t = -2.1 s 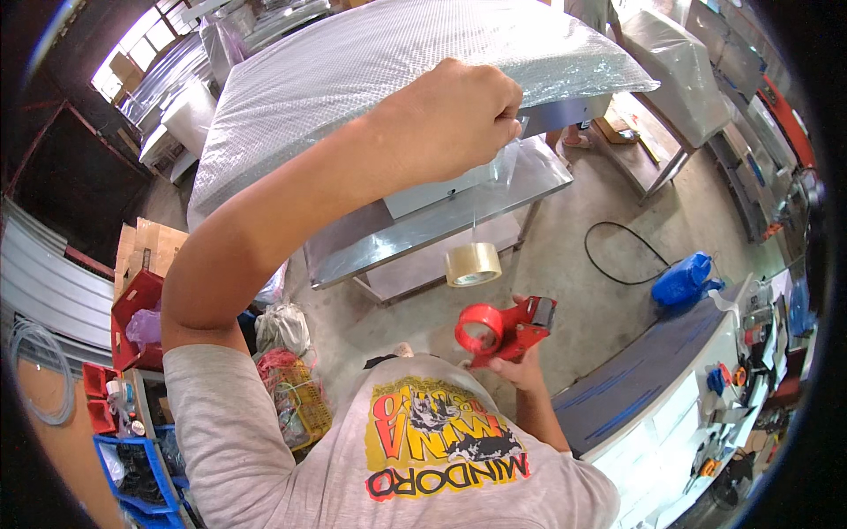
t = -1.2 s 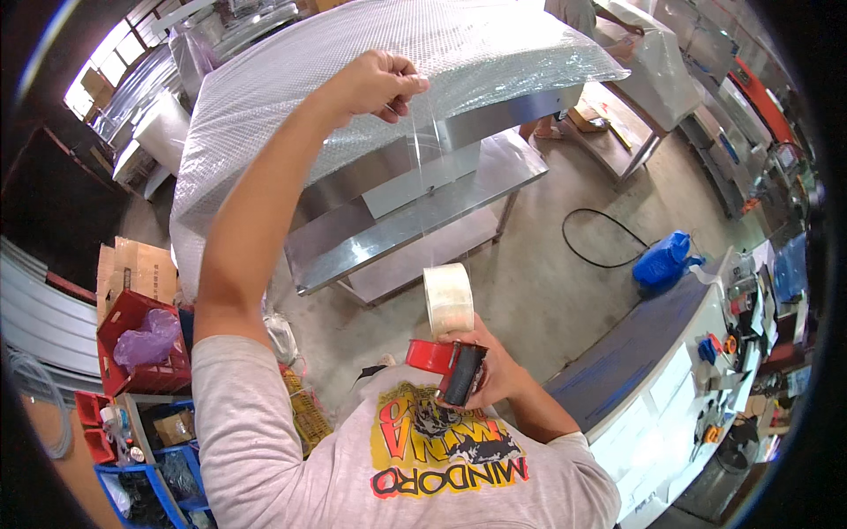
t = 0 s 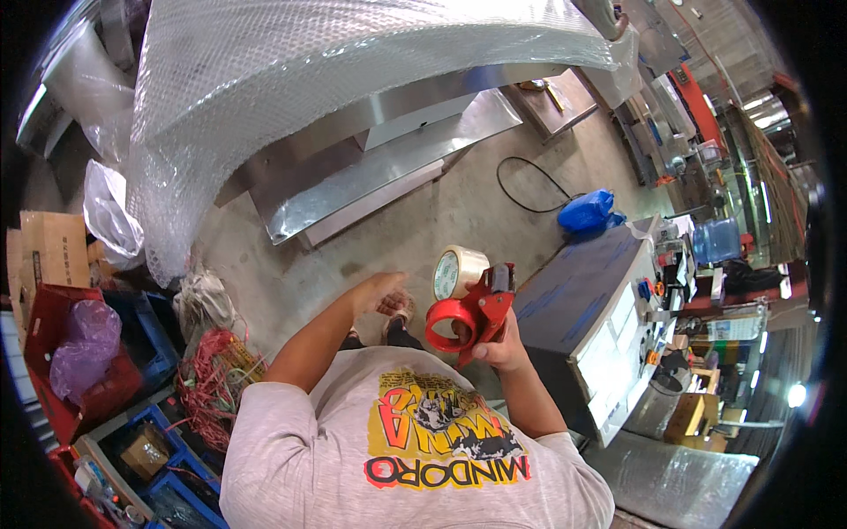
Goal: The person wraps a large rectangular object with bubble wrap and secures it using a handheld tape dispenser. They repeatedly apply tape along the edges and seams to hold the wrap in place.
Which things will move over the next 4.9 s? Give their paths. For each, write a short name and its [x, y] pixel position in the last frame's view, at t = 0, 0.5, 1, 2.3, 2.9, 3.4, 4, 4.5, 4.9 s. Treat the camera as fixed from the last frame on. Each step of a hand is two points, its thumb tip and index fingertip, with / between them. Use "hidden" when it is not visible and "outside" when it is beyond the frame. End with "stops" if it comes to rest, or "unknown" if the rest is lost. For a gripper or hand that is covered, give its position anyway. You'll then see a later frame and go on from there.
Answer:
red tape dispenser: [474, 315] [448, 295] [455, 296] [455, 283] [469, 293] [435, 254] [367, 162] [386, 159] [380, 159]
roll of clear packing tape: [459, 272] [434, 265] [404, 257] [426, 296] hidden hidden hidden hidden [359, 174]
left hand: [406, 275]/[405, 294] [407, 284]/[440, 296] [381, 273]/[394, 272] [375, 265]/[400, 270] [371, 229]/[374, 232] [394, 156]/[386, 142] [312, 11]/[302, 14] [322, 2]/[314, 7] [320, 5]/outside
right hand: [473, 354]/[469, 284] [454, 320]/[444, 269] [464, 306]/[461, 288] [461, 293]/[446, 264] [487, 313]/[460, 273] [442, 264]/[429, 223] [367, 162]/[354, 128] [387, 160]/[373, 132] [380, 152]/[369, 142]

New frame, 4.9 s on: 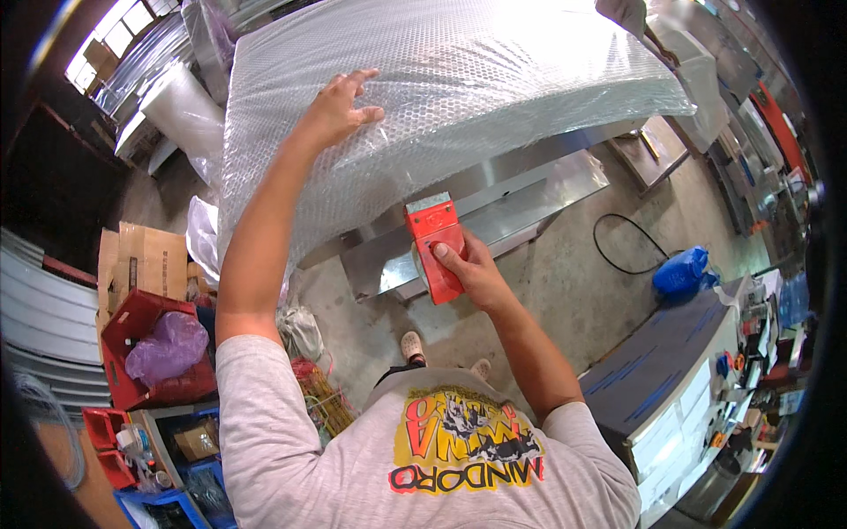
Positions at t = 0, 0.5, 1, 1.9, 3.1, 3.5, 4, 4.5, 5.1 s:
red tape dispenser: [438, 247] [435, 246] [434, 249] [428, 276] [503, 333] [512, 334] [570, 316] [622, 263] [644, 205]
roll of clear packing tape: [418, 261] hidden hidden hidden [515, 355] [527, 346] [550, 330] [614, 252] hidden
large bubble wrap sheet: [423, 73] [423, 73] [408, 93] [420, 107] [418, 95] stops
left hand: [376, 95]/[366, 86] [364, 218]/[375, 211] [372, 209]/[367, 207] [365, 213]/[365, 214] [425, 224]/[431, 215] [405, 231]/[407, 218] [522, 279]/[537, 285] [611, 241]/[609, 251] [638, 163]/[632, 162]
right hand: [436, 243]/[431, 229] [434, 243]/[429, 226] [433, 248]/[430, 231] [427, 273]/[427, 256] [494, 323]/[495, 328] [508, 327]/[506, 320] [586, 321]/[560, 292] [625, 275]/[623, 245] [651, 207]/[638, 190]

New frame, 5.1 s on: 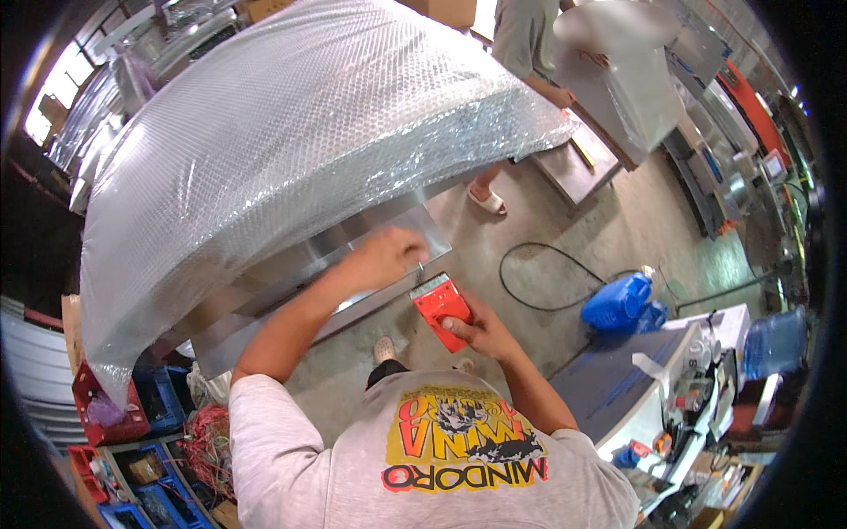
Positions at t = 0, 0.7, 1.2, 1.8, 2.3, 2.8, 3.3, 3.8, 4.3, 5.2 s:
red tape dispenser: [442, 312] [439, 210] [436, 208] [437, 222] [430, 250] [428, 256] [419, 247] [445, 292] [516, 311] [546, 263]
roll of clear packing tape: hidden hidden hidden hidden hidden hidden hidden [466, 311] [502, 300] [557, 281]
left hand: [424, 257]/[420, 254] [377, 81]/[372, 78] [365, 202]/[374, 202] [382, 196]/[373, 198] [369, 199]/[369, 203] [404, 210]/[414, 178] [388, 230]/[413, 206] [391, 227]/[418, 207] [414, 254]/[430, 225] [395, 230]/[396, 227]
right hand: [445, 321]/[446, 283] [435, 210]/[430, 187] [433, 209]/[427, 188] [435, 227]/[430, 206] [426, 253]/[424, 234] [421, 257]/[418, 243] [410, 246]/[410, 244] [435, 289]/[437, 293] [512, 306]/[511, 310] [539, 262]/[536, 265]

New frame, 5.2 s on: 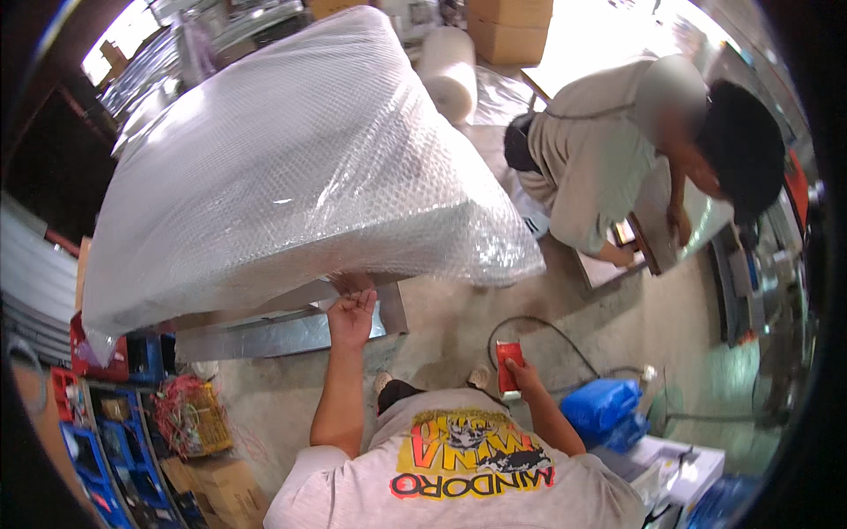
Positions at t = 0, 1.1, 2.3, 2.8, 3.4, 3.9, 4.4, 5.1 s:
red tape dispenser: [511, 366] [281, 411] [171, 340] [171, 340] [221, 329] [170, 406] [153, 418] [146, 404]
roll of clear packing tape: [511, 391] hidden hidden [135, 349] [152, 375] [167, 395] [149, 409] [140, 396]
large bubble wrap sheet: [311, 172] [311, 172] [166, 233] [142, 250] [113, 273] stops
left hand: [349, 301]/[350, 298] [249, 437]/[246, 441] [122, 361]/[110, 340] [105, 336]/[104, 334] [115, 388]/[111, 380] [153, 398]/[157, 386] [133, 398]/[136, 395] [132, 388]/[133, 383]
right hand: [508, 360]/[506, 360] [291, 408]/[289, 391] [107, 351]/[113, 329] [123, 344]/[122, 329] [226, 339]/[228, 324] [180, 421]/[175, 412] [160, 431]/[158, 424] [155, 420]/[153, 409]

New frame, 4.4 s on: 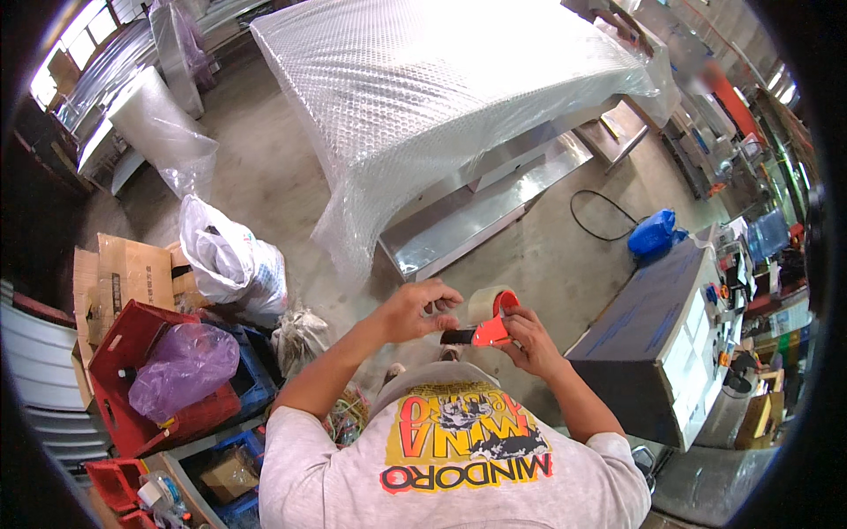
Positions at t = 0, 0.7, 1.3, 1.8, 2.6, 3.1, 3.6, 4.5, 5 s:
red tape dispenser: [487, 328] [478, 304] [447, 254] [425, 182] [425, 220] [429, 252] [430, 248] [423, 270] [422, 261]
roll of clear packing tape: [490, 305] [482, 283] hidden hidden [417, 242] hidden hidden hidden hidden
large bubble wrap sheet: [437, 73] [437, 73] [437, 73] [437, 73] [437, 73] [437, 73] [437, 73] [422, 110] [440, 84]
left hand: [452, 313]/[456, 302] [448, 293]/[454, 276] [425, 207]/[424, 201] [383, 119]/[380, 114] [370, 182]/[399, 129] [389, 268]/[371, 247] [403, 243]/[382, 220] [351, 238]/[341, 234] [412, 271]/[424, 239]
right hand: [498, 347]/[500, 329] [491, 327]/[491, 304] [461, 284]/[455, 272] [437, 201]/[420, 197] [434, 236]/[421, 230] [436, 269]/[426, 262] [437, 267]/[428, 263] [431, 283]/[423, 282] [423, 270]/[417, 268]

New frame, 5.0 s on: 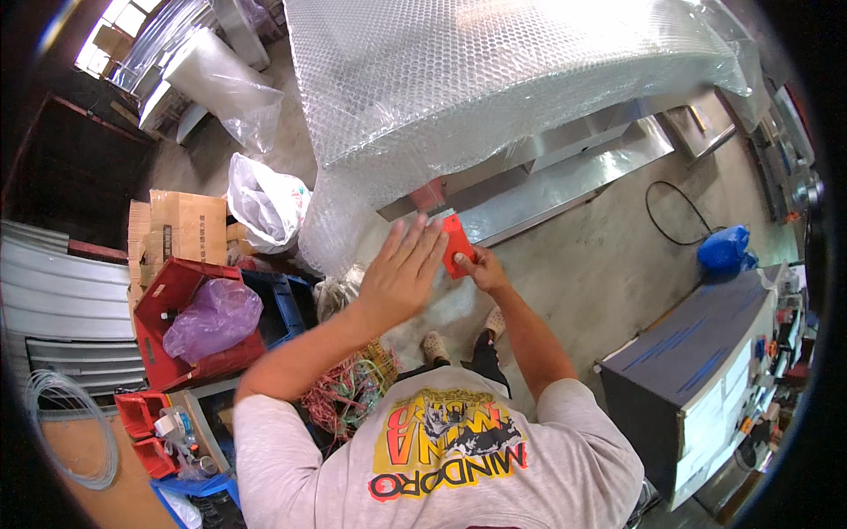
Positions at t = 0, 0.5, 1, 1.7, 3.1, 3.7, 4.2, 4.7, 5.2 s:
red tape dispenser: [455, 245] [446, 240] [454, 252] [463, 220] [490, 194] stops
large bubble wrap sheet: [476, 60] [476, 60] [476, 60] [476, 60] [476, 60] [457, 27] [474, 34] [480, 41] [489, 48]
left hand: [422, 267]/[439, 234] [405, 220]/[435, 197] [412, 218]/[436, 194] [411, 217]/[434, 199] [358, 270]/[328, 255] [420, 265]/[395, 214] [397, 261]/[392, 234] [395, 191]/[326, 147] [396, 219]/[345, 206]
right hand: [455, 255]/[451, 251] [453, 250]/[450, 249] [459, 262]/[456, 258] [452, 226]/[452, 236] [455, 242]/[457, 220] [397, 206]/[407, 186] [422, 186]/[436, 177] [444, 163]/[455, 155] [424, 257]/[417, 245]

